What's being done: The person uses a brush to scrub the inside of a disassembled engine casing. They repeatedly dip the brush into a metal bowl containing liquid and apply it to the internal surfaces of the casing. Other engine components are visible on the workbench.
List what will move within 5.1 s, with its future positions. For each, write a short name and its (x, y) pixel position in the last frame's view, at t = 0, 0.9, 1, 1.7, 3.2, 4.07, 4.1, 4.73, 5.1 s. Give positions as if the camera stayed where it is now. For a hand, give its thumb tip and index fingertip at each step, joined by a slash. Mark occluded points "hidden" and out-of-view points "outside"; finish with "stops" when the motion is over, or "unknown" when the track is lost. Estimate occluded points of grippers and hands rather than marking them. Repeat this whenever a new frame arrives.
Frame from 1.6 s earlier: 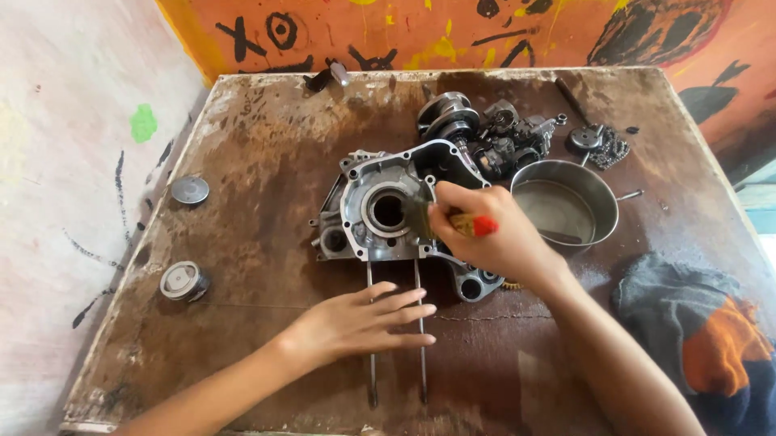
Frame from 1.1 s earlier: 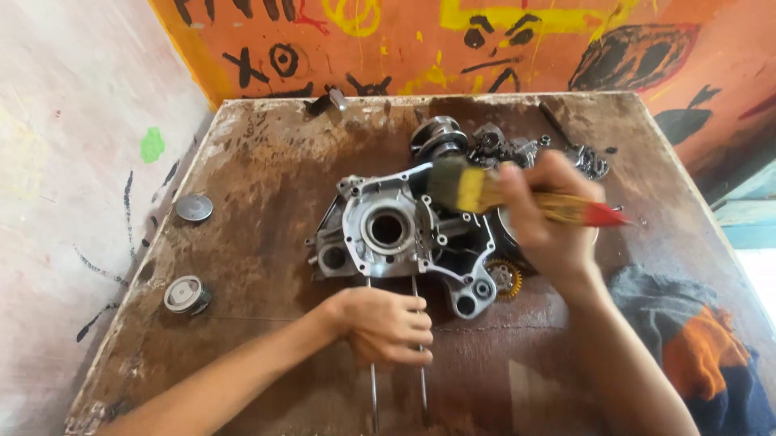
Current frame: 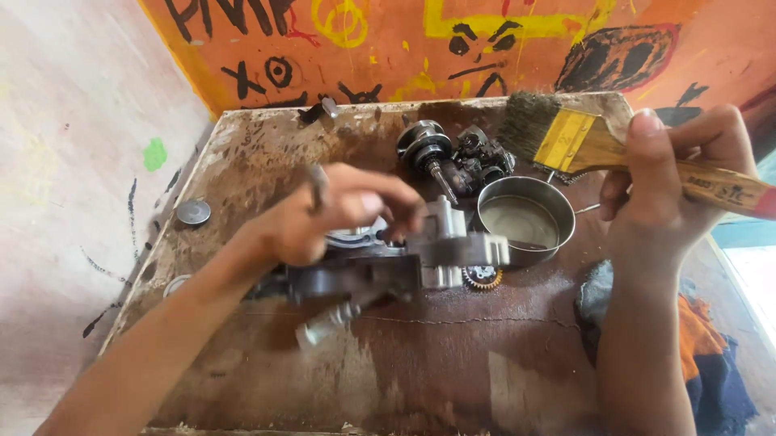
silver engine crankcase half with two long studs: (376, 260) (373, 255) (373, 253) (402, 254) (414, 236) (412, 233) stops
yellow paintbrush with red-tipped handle: (630, 157) (594, 158) (573, 158) (520, 179) (565, 138) (588, 167) (593, 163) (422, 214) (425, 208)
left hand: (372, 207)/(415, 228) (248, 204)/(263, 191) (248, 217)/(260, 203) (297, 250)/(309, 230) (351, 262)/(349, 244) (363, 217)/(356, 193) stops
right hand: (648, 114)/(666, 160) (602, 121)/(624, 150) (579, 121)/(597, 157) (510, 149)/(524, 174) (570, 113)/(573, 136) (591, 140)/(598, 160) (599, 133)/(606, 153) (403, 203)/(421, 211) (405, 196)/(427, 205)

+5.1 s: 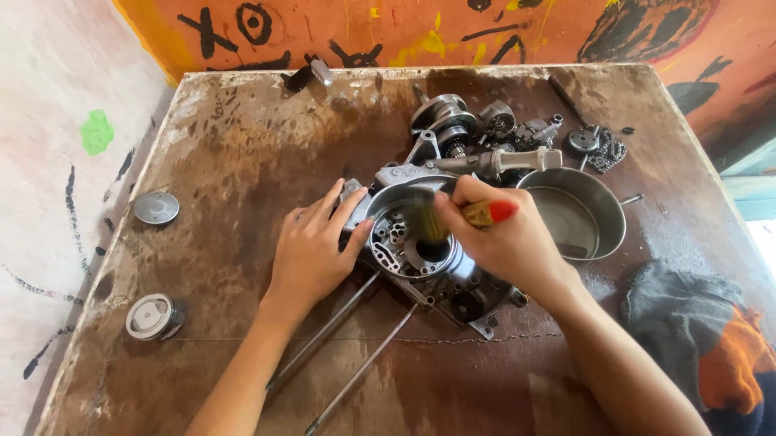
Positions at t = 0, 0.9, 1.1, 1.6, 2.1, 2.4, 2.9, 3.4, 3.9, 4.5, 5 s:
yellow paintbrush with red-tipped handle: (461, 218) (478, 225) (466, 237) (492, 217) (481, 241) (471, 259) (459, 228) (458, 234) (466, 238) (470, 256) (484, 246)
right hand: (435, 202)/(462, 213) (457, 211)/(478, 227) (445, 231)/(464, 232) (471, 198)/(493, 213) (453, 234)/(474, 243) (440, 250)/(463, 255) (440, 223)/(463, 232) (437, 227)/(451, 233) (442, 221)/(463, 247) (443, 248)/(474, 260) (455, 238)/(482, 252)

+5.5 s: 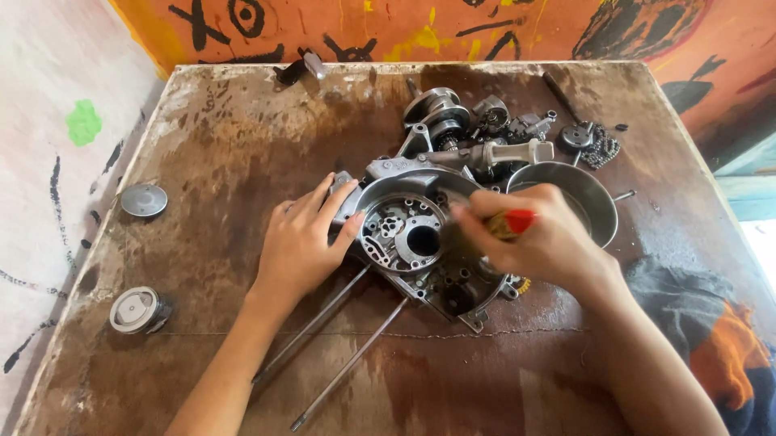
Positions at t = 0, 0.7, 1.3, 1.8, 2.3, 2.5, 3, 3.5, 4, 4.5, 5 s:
yellow paintbrush with red-tipped handle: (485, 229) (481, 221) (449, 210) (440, 223) (439, 238) (457, 214) (471, 221) (485, 215) (526, 213) (512, 242) (472, 255)
right hand: (456, 218)/(483, 234) (455, 202)/(482, 220) (431, 211)/(450, 217) (423, 229)/(435, 227) (420, 237)/(436, 249) (438, 201)/(455, 217) (454, 197)/(458, 218) (455, 206)/(473, 219) (498, 181)/(517, 213) (481, 215)/(513, 244) (448, 238)/(455, 253)

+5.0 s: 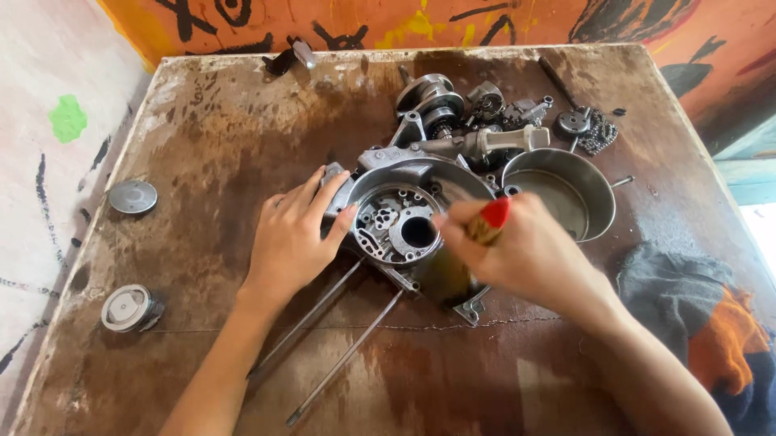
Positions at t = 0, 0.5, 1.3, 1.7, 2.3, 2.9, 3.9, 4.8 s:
yellow paintbrush with red-tipped handle: (467, 246) (470, 216) (484, 184) (452, 211) (445, 227) (444, 219) (595, 192) (436, 192)
right hand: (442, 229)/(449, 245) (441, 209)/(464, 219) (466, 160)/(481, 181) (431, 197)/(453, 213) (422, 220)/(440, 229) (423, 210)/(443, 217) (591, 165)/(600, 178) (417, 177)/(427, 200)

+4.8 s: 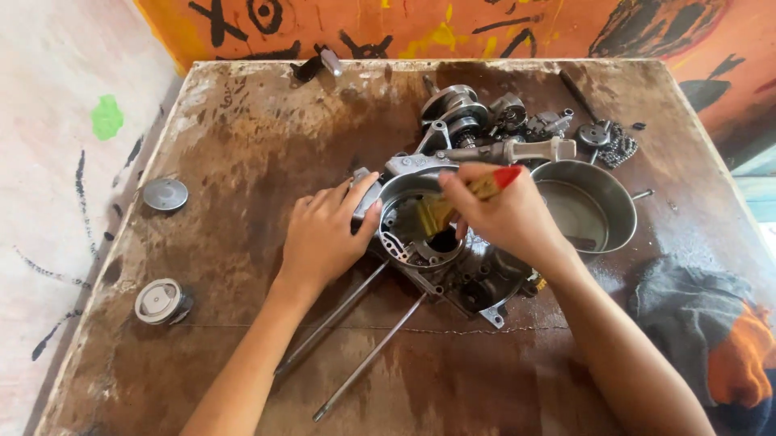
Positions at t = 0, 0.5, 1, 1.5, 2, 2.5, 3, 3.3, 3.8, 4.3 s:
yellow paintbrush with red-tipped handle: (461, 199) (464, 199) (469, 187) (474, 201) (471, 230) (471, 227) (478, 224) (479, 224) (457, 225) (453, 214)
left hand: (376, 206)/(372, 173) (378, 206)/(373, 172) (378, 219)/(370, 181) stops
right hand: (443, 183)/(451, 205) (443, 184)/(454, 209) (452, 169)/(456, 190) (453, 180)/(456, 202) (446, 220)/(462, 241) (447, 214)/(464, 227) (454, 207)/(469, 227) (456, 203)/(465, 229) (434, 218)/(458, 229) (433, 205)/(453, 217)

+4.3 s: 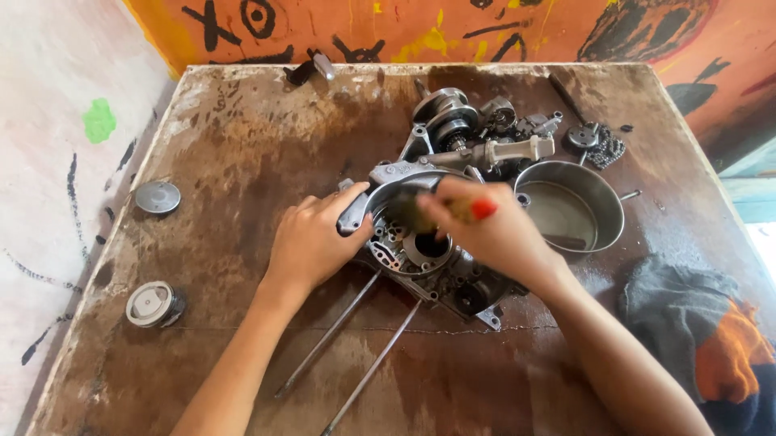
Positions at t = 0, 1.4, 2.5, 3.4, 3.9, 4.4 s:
yellow paintbrush with red-tipped handle: (443, 212) (465, 221) (453, 231) (465, 215) (459, 219) (454, 216)
right hand: (423, 203)/(443, 215) (438, 209)/(458, 228) (430, 219)/(447, 232) (451, 193)/(460, 212) (449, 204)/(457, 223) (437, 209)/(446, 225)

